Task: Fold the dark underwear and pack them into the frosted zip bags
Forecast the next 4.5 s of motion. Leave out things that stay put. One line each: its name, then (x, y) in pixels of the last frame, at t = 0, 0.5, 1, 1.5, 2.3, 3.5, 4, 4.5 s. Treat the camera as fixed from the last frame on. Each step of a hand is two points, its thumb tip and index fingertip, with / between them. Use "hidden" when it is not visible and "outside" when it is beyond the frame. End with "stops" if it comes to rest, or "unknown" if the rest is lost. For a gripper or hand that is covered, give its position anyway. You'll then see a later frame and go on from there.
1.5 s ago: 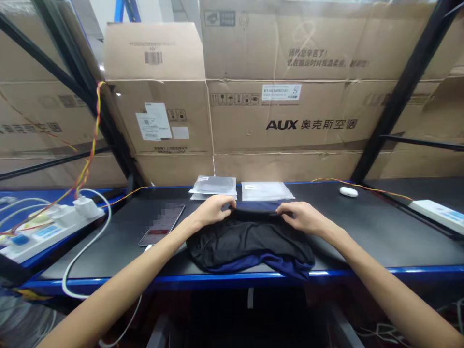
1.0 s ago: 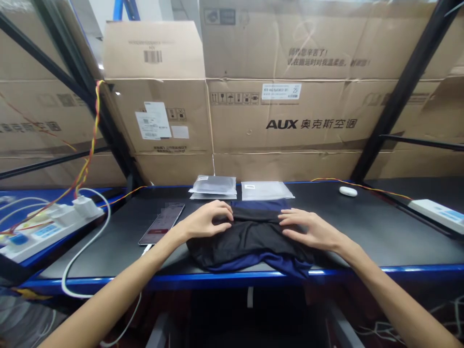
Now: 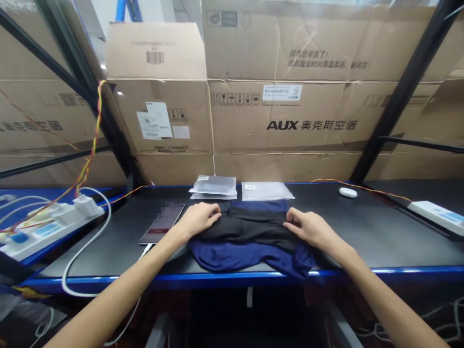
black underwear: (250, 228) (241, 228) (243, 228) (266, 228) (263, 227) (281, 226) (276, 227) (277, 227)
left hand: (219, 215)/(219, 216) (211, 219)/(188, 234) (211, 211)/(206, 212) (256, 231)/(270, 226) (243, 227)/(226, 232) (267, 233)/(268, 216) (246, 222)/(245, 208) (253, 210)/(254, 203)
right hand: (286, 223)/(288, 222) (253, 236)/(247, 221) (247, 247)/(240, 226) (280, 233)/(274, 220) (283, 232)/(277, 219) (297, 222)/(287, 207) (277, 239)/(265, 219) (276, 239)/(265, 219)

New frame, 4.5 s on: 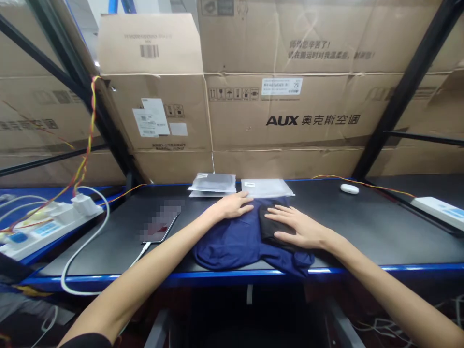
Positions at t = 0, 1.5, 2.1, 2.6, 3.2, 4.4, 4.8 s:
black underwear: (277, 225) (275, 222) (259, 218) (256, 223) (251, 214) hidden (248, 211)
frosted zip bag: (266, 188) (252, 198) stops
left hand: (252, 208)/(254, 200) (242, 209)/(241, 213) (241, 213)/(244, 212) (239, 211)/(246, 209) (240, 210)/(244, 209) stops
right hand: (276, 237)/(265, 216) (282, 233)/(267, 224) (267, 225)/(254, 215) (264, 244)/(246, 226) (254, 215)/(249, 208) unknown

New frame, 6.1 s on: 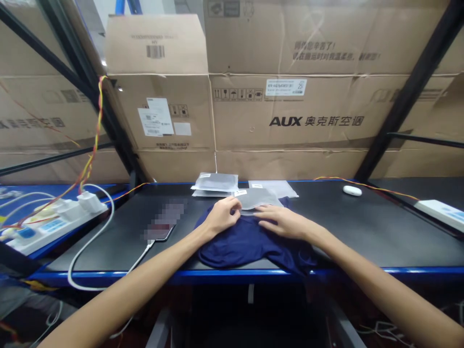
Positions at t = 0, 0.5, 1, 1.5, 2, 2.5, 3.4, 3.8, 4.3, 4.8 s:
frosted zip bag: (257, 199) (257, 202) (254, 201) (253, 200) (259, 202) (258, 202) (227, 177) (218, 177) stops
left hand: (237, 211)/(243, 210) (233, 212)/(244, 209) (258, 215)/(263, 207) (273, 216)/(272, 213) (251, 211)/(250, 213) (228, 210)/(231, 210) (220, 184)/(229, 176) (216, 187)/(220, 176) (245, 224)/(249, 207) (242, 211)/(243, 200)
right hand: (262, 222)/(253, 214) (285, 211)/(276, 207) (282, 214)/(273, 211) (281, 216)/(272, 213) (288, 214)/(279, 212) (291, 213)/(282, 211) (287, 218)/(278, 216) (285, 221)/(278, 219) (269, 230)/(259, 212) (273, 214)/(268, 206)

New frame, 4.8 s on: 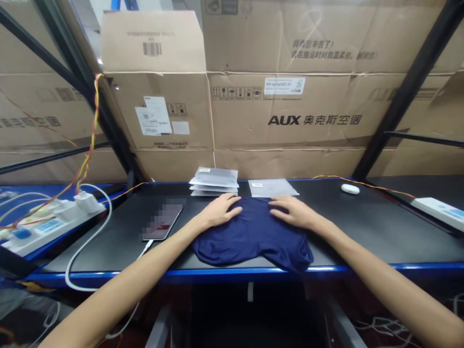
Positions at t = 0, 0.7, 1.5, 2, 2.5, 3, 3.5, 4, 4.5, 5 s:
navy blue underwear: (252, 232) (254, 231) (254, 238) (255, 225) (254, 224) (254, 220) (254, 216) (247, 216) (244, 215) (251, 214)
left hand: (241, 210)/(242, 200) (235, 203)/(235, 201) (230, 213)/(237, 214) (237, 215)/(239, 209) (216, 255)/(229, 235) (225, 219)/(226, 222) (222, 208)/(220, 207) (221, 213)/(197, 219) (210, 208)/(213, 204) (229, 191)/(228, 190)
right hand: (272, 213)/(267, 205) (283, 203)/(279, 201) (284, 219)/(281, 219) (283, 217)/(277, 211) (309, 261)/(286, 239) (292, 214)/(304, 218) (294, 217)/(302, 215) (266, 224)/(258, 212) (247, 229)/(237, 217) (274, 228)/(265, 213)

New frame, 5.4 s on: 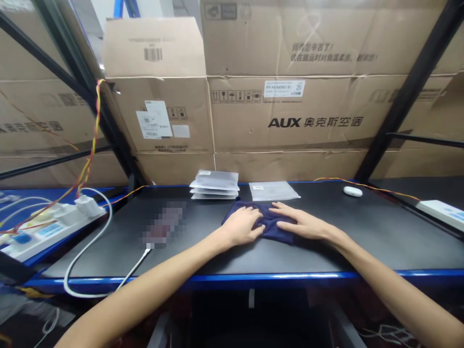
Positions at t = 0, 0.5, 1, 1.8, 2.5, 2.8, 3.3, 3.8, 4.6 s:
navy blue underwear: (264, 221) (254, 220) (249, 217) (270, 220) (272, 228) (278, 229) (278, 230) (278, 231) (263, 224)
frosted zip bag: (274, 191) (274, 191) (274, 191) (274, 191) (274, 191) (274, 191) (255, 199) (256, 200) (266, 200)
left hand: (266, 227)/(264, 220) (235, 206)/(224, 211) (228, 208)/(225, 206) (261, 233)/(265, 216) (247, 220)/(250, 206) (256, 214)/(262, 202) (250, 215)/(250, 215) (240, 211)/(244, 207) (249, 218)/(257, 210)
right hand: (278, 227)/(269, 211) (276, 225)/(266, 213) (282, 219)/(274, 205) (291, 213)/(282, 203) (273, 238)/(262, 218) (279, 238)/(268, 218) (285, 246)/(269, 221) (283, 243)/(270, 222) (272, 232)/(258, 224)

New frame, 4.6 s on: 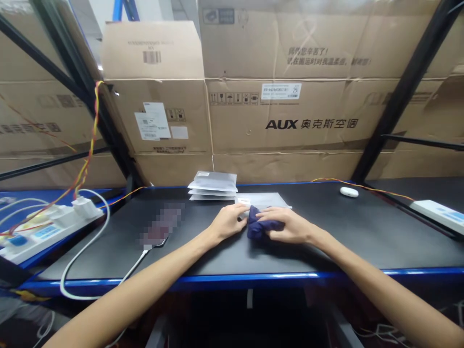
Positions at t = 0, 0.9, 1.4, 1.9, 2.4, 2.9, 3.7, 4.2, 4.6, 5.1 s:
navy blue underwear: (261, 224) (255, 216) (254, 211) hidden hidden hidden hidden hidden hidden hidden
frosted zip bag: (264, 201) (258, 201) (258, 201) (259, 203) (257, 203) (253, 205) (249, 206) (258, 210) (257, 210) (255, 208)
left hand: (247, 218)/(255, 211) (245, 214)/(245, 215) (243, 216)/(246, 215) (242, 217)/(245, 217) (235, 214)/(239, 215) (230, 217)/(247, 211) (260, 225)/(260, 226) (235, 221)/(235, 223) (230, 221)/(237, 212) (239, 213)/(248, 200)
right hand: (270, 233)/(256, 225) (251, 212)/(253, 212) (252, 214)/(249, 213) unknown

